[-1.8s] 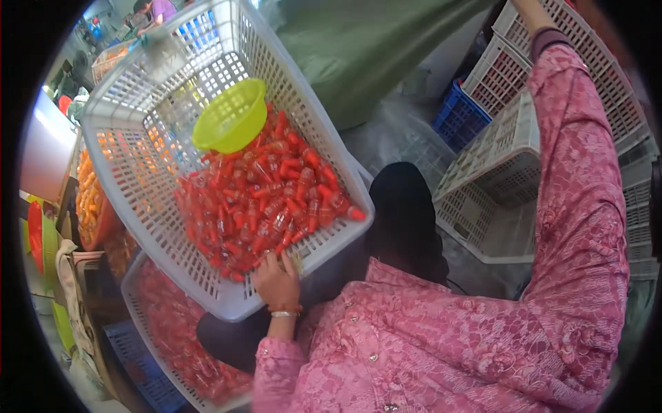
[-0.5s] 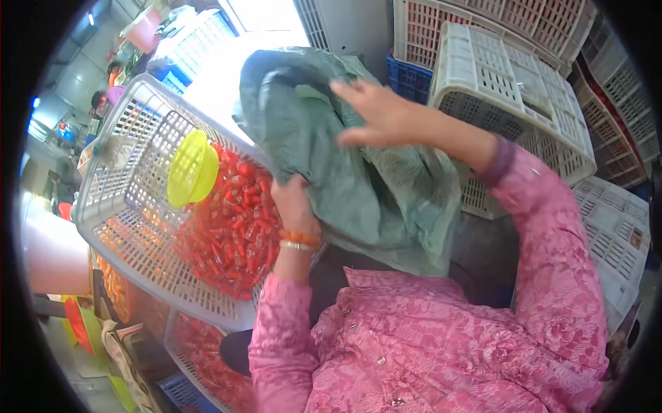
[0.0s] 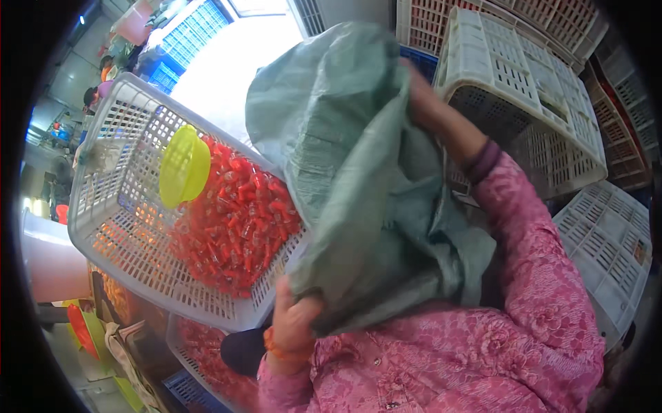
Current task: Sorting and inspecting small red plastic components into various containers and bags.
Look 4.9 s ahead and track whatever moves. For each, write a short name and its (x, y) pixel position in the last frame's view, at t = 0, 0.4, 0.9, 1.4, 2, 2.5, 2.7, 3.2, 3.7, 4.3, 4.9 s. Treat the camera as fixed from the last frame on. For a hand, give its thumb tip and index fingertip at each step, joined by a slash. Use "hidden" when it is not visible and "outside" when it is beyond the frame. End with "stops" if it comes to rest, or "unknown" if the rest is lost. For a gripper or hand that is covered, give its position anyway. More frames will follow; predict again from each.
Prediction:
green woven sack: (367, 186) (335, 151) (345, 134) (341, 121) (351, 119) (344, 131) (348, 129) (348, 130) (341, 124) (335, 116) (327, 117)
left hand: (324, 305)/(330, 257) (217, 187)/(214, 185) (278, 128)/(271, 105) (300, 121)/(298, 92) (303, 101)/(298, 99) (285, 84)/(297, 85) (299, 73)/(261, 62) (306, 65)/(299, 69) (274, 72)/(275, 81) (332, 157)/(333, 125) (335, 152)/(327, 148)
right hand: (376, 75)/(363, 84) (381, 38)/(388, 7) (377, 162)/(354, 137) (337, 78)/(350, 38) (332, 35)/(336, 24) (339, 68)/(340, 45) (339, 56)/(339, 61) (338, 47)/(344, 38) (351, 95)/(352, 79) (356, 78)/(353, 69) (362, 116)/(367, 102)

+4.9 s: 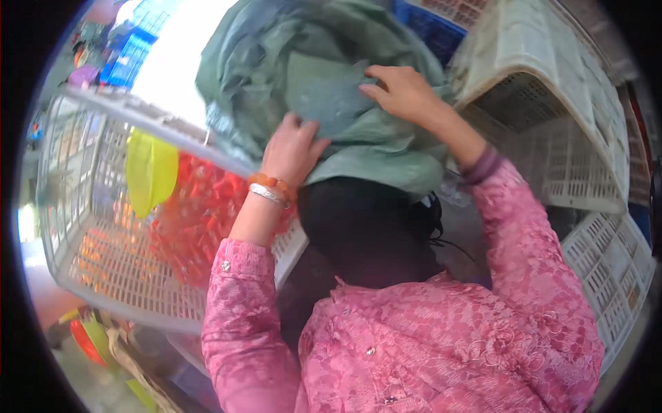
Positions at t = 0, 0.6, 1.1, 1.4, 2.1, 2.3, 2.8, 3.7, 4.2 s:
green woven sack: (321, 93) (323, 81) (320, 79) (320, 79) (332, 93) (316, 69) (321, 73) (304, 73) (310, 79)
yellow-green plastic bowl: (151, 171) (154, 158) (137, 193) (295, 119) (342, 12) outside (322, 5) (319, 29) (341, 31)
left hand: (330, 140)/(320, 132) (147, 191)/(158, 188) (155, 257)/(153, 238) (257, 206)/(254, 186) (312, 98)/(260, 74) (294, 78)/(229, 67) (296, 82)/(308, 83) (284, 104)/(296, 102) (280, 109)/(294, 109)
right hand: (366, 92)/(372, 73) (366, 153)/(361, 149) (344, 143)/(339, 122) (386, 128)/(356, 111) (399, 24)/outside outside (372, 34)/outside (369, 57)/(378, 14) (374, 64)/(387, 38)

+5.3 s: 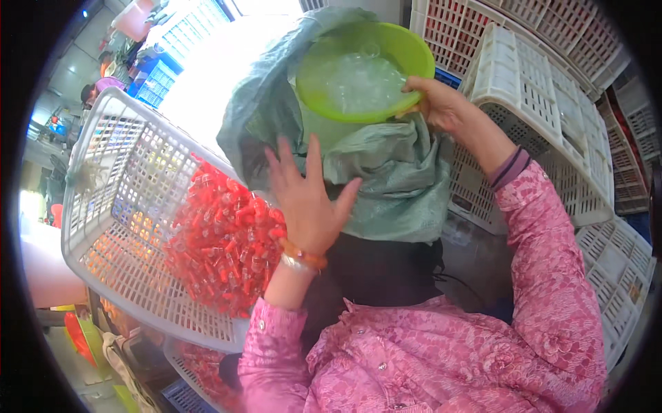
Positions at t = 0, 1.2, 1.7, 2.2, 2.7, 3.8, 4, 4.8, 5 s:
yellow-green plastic bowl: (364, 72) (164, 224) (175, 204) (171, 236) (186, 266) stops
red and clear plastic component: hidden hidden hidden (223, 266) (234, 281) (282, 327) (287, 339) hidden hidden
small clear plastic cap: hidden hidden hidden hidden (236, 235) (287, 321) (293, 332) hidden hidden
left hand: (353, 182)/(313, 137) (208, 220)/(186, 217) (224, 235)/(214, 231) (240, 268)/(229, 266) (243, 277)/(232, 278) (269, 322)/(275, 322) (279, 333)/(283, 331) (235, 278)/(236, 284) (232, 269)/(233, 279)
right hand: (399, 86)/(390, 87) (213, 186)/(213, 182) (221, 177)/(217, 169) (209, 192)/(214, 174) (242, 242)/(232, 229) (277, 313)/(290, 322) (278, 324)/(292, 336) (244, 278)/(239, 267) (243, 270)/(239, 261)

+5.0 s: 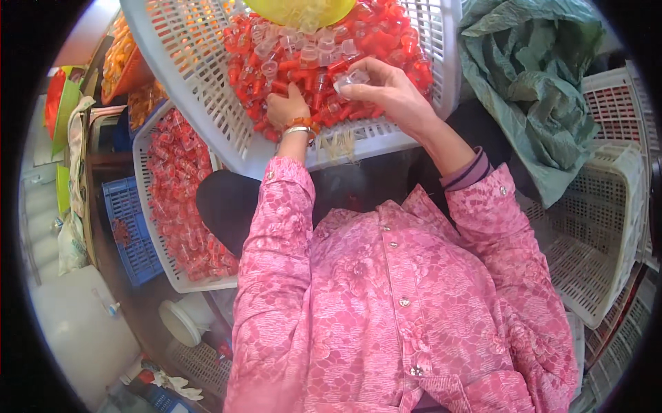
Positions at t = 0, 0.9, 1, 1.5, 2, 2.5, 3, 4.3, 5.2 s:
red and clear plastic component: (278, 93) (309, 142) (314, 154) (298, 160) hidden hidden hidden hidden hidden
small clear plastic cap: (346, 83) (322, 145) (324, 156) (308, 150) hidden hidden hidden hidden hidden
red and clear plastic component: hidden hidden hidden hidden hidden (276, 108) (299, 126) (313, 148) hidden
small clear plastic cap: hidden hidden hidden hidden hidden (325, 52) (314, 57) (323, 142) hidden
left hand: (291, 88)/(281, 99) (296, 123)/(302, 135) (299, 134)/(303, 145) (283, 157)/(283, 157) (277, 134)/(269, 130) (289, 104)/(284, 105) (282, 128)/(296, 125) (302, 145)/(304, 143) (310, 97)/(292, 93)
right hand: (349, 84)/(344, 74) (316, 139)/(314, 142) (316, 148)/(316, 154) (314, 140)/(313, 152) (331, 104)/(332, 94) (337, 60)/(342, 52) (312, 58)/(319, 44) (320, 124)/(327, 147) (361, 52)/(359, 45)

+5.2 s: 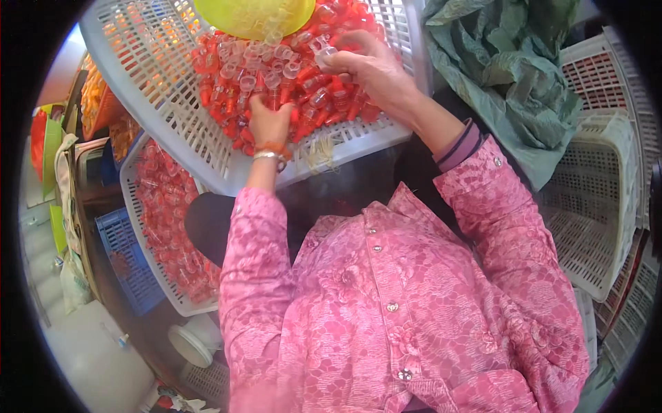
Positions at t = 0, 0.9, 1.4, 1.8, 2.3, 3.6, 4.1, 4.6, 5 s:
red and clear plastic component: (271, 101) (279, 115) (280, 118) (285, 128) (287, 128) (141, 200) (283, 159) (292, 177) (264, 183)
small clear plastic cap: (326, 57) (318, 91) (302, 105) (302, 104) (299, 117) (137, 188) (290, 146) (302, 168) (272, 175)
left hand: (289, 105)/(271, 102) (278, 112)/(273, 108) (264, 111)/(268, 114) (271, 123)/(284, 121) (271, 122)/(287, 128) (138, 205)/(139, 204) (255, 156)/(276, 157) (263, 173)/(285, 179) (239, 190)/(251, 188)
right hand: (332, 55)/(330, 48) (311, 88)/(308, 84) (301, 111)/(294, 98) (304, 113)/(295, 97) (303, 120)/(295, 105) (299, 71)/(296, 53) (284, 102)/(276, 80) (292, 178)/(296, 167) (280, 166)/(282, 172)

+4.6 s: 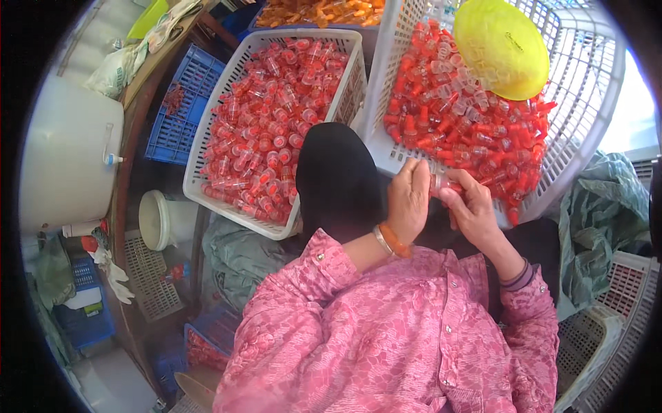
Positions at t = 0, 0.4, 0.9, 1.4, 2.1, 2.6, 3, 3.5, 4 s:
red and clear plastic component: (439, 185) (417, 169) hidden hidden hidden hidden hidden hidden hidden
small clear plastic cap: (452, 187) (427, 169) hidden hidden hidden hidden hidden hidden hidden
red and clear plastic component: hidden hidden hidden (435, 119) (447, 126) (437, 153) (455, 159) (450, 158) (439, 178)
small clear plastic cap: hidden hidden hidden (467, 111) (498, 140) (467, 161) (463, 163) (458, 162) (442, 186)
left hand: (424, 161)/(428, 181) (402, 156)/(405, 162) (445, 128)/(440, 123) (443, 127)/(434, 119) (450, 129)/(447, 117) (438, 135)/(442, 147) (456, 143)/(448, 149) (453, 138)/(446, 147) (440, 157)/(435, 163)
right hand: (443, 187)/(445, 181) (440, 170)/(425, 173) (475, 114)/(480, 103) (473, 118)/(477, 109) (495, 139)/(493, 133) (466, 164)/(461, 159) (461, 160)/(450, 179) (460, 156)/(441, 171) (449, 171)/(438, 178)

